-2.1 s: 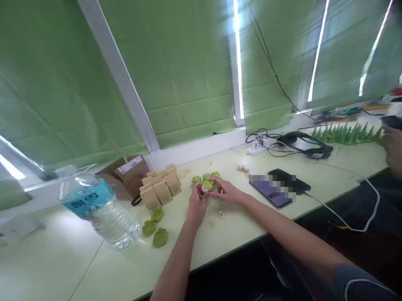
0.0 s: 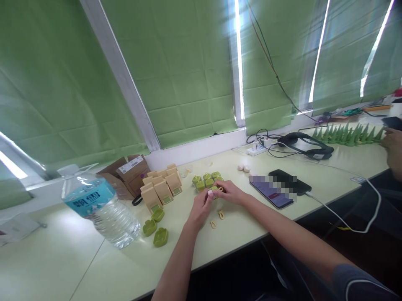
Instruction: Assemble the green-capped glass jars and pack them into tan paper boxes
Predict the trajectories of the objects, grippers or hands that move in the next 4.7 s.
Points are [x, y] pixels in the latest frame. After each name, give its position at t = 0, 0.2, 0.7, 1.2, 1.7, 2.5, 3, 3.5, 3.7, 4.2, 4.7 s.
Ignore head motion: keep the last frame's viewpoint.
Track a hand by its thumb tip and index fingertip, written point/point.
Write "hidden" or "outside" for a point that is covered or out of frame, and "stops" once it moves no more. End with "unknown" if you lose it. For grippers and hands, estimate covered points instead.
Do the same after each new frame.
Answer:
green flower-shaped cap with white insert: [212, 191] [212, 191] [208, 193] [209, 191] [205, 192] [199, 189] [197, 188] [201, 190] [202, 191] [204, 193] [208, 191]
left hand: [213, 193]/[213, 200] [213, 193]/[210, 200] [210, 193]/[206, 201] [217, 196]/[209, 190] [213, 194]/[204, 188] [207, 189]/[201, 189] [202, 191]/[197, 183] [207, 190]/[203, 183] [208, 190]/[205, 185] [204, 189]/[204, 190] [213, 194]/[205, 192]
right hand: [212, 192]/[216, 192] [211, 193]/[214, 192] [211, 193]/[209, 189] [213, 186]/[213, 186] [213, 191]/[219, 201] [213, 191]/[219, 198] [214, 198]/[214, 195] [216, 204]/[209, 189] [214, 204]/[208, 187] [214, 206]/[208, 193] [214, 206]/[208, 188]

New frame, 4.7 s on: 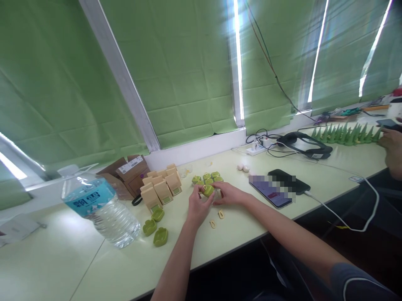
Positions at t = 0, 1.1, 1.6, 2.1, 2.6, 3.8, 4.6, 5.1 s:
small clear glass jar: [216, 195] [214, 189] [215, 190] [215, 189] [215, 189] [213, 195] [213, 190] [207, 189]
left hand: [212, 193]/[205, 192] [207, 188]/[207, 184] [206, 186]/[206, 183] [208, 187]/[204, 186] [208, 187]/[205, 187] [211, 190]/[212, 192] [216, 198]/[211, 186] [211, 195]/[206, 185]
right hand: [214, 205]/[208, 188] [213, 196]/[209, 183] [213, 197]/[210, 185] [214, 197]/[210, 185] [212, 198]/[211, 185] [213, 204]/[208, 191] [211, 192]/[214, 183] [212, 196]/[208, 182]

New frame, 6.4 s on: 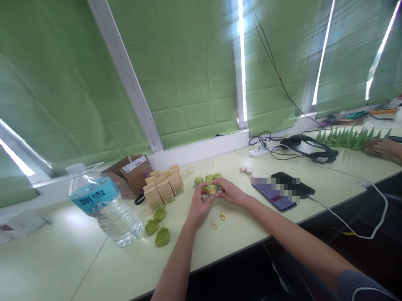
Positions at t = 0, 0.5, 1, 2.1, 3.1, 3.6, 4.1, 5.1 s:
green flower-shaped cap with white insert: [212, 190] [190, 188] [193, 190] [196, 190] stops
small clear glass jar: [212, 192] [190, 192] [194, 194] stops
left hand: [214, 196]/[209, 185] [195, 186]/[188, 185] [197, 195]/[192, 190] [198, 196]/[197, 189] [197, 196]/[196, 189] unknown
right hand: [217, 195]/[211, 185] [215, 193]/[212, 188] [216, 198]/[216, 201] [219, 187]/[217, 190] [225, 184]/[222, 177] [226, 170]/[222, 172] stops

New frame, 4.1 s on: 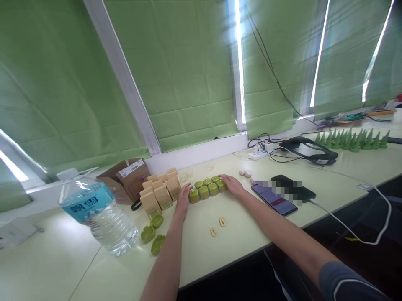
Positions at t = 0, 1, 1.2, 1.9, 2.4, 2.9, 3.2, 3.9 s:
small clear glass jar: [195, 199] [195, 198] [195, 198] [191, 192] [194, 190] [194, 192] [194, 191] hidden
left hand: [189, 185]/[191, 183] [193, 185]/[195, 184] [196, 189]/[192, 186] [192, 191]/[190, 186] [192, 192]/[193, 183] [192, 192]/[193, 185] [193, 192]/[193, 184] [192, 189]/[195, 194]
right hand: [222, 175]/[218, 177] [223, 175]/[218, 176] [224, 176]/[219, 176] [224, 176]/[219, 176] [224, 176]/[219, 177] [224, 176]/[219, 177] [224, 177]/[220, 176] [215, 195]/[216, 195]

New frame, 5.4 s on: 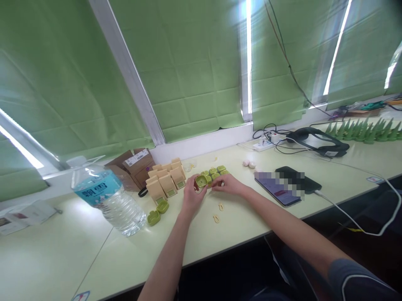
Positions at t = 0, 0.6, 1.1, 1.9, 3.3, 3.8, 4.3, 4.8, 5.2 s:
green flower-shaped cap: [201, 181] [205, 187] [206, 190] stops
left hand: [206, 185]/[201, 176] [209, 193]/[206, 183] [210, 194]/[208, 185] stops
right hand: [212, 189]/[211, 189] [218, 200]/[219, 199] [216, 196]/[216, 195] [212, 189]/[209, 188] [211, 188]/[209, 188] [210, 189]/[209, 190] stops

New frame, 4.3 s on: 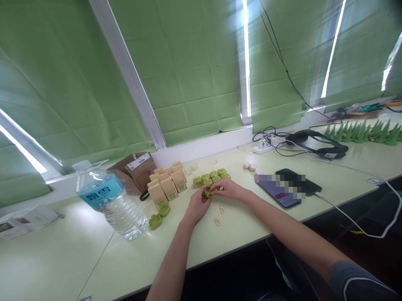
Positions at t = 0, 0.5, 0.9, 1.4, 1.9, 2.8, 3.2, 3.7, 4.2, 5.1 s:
right hand: [210, 194]/[209, 193] [211, 195]/[210, 193] [213, 195]/[211, 193] [214, 195]/[212, 197] [213, 196]/[211, 197] [213, 197]/[213, 199] [213, 195]/[213, 198] [214, 189]/[212, 185] [211, 195]/[217, 195] [212, 196]/[216, 196]

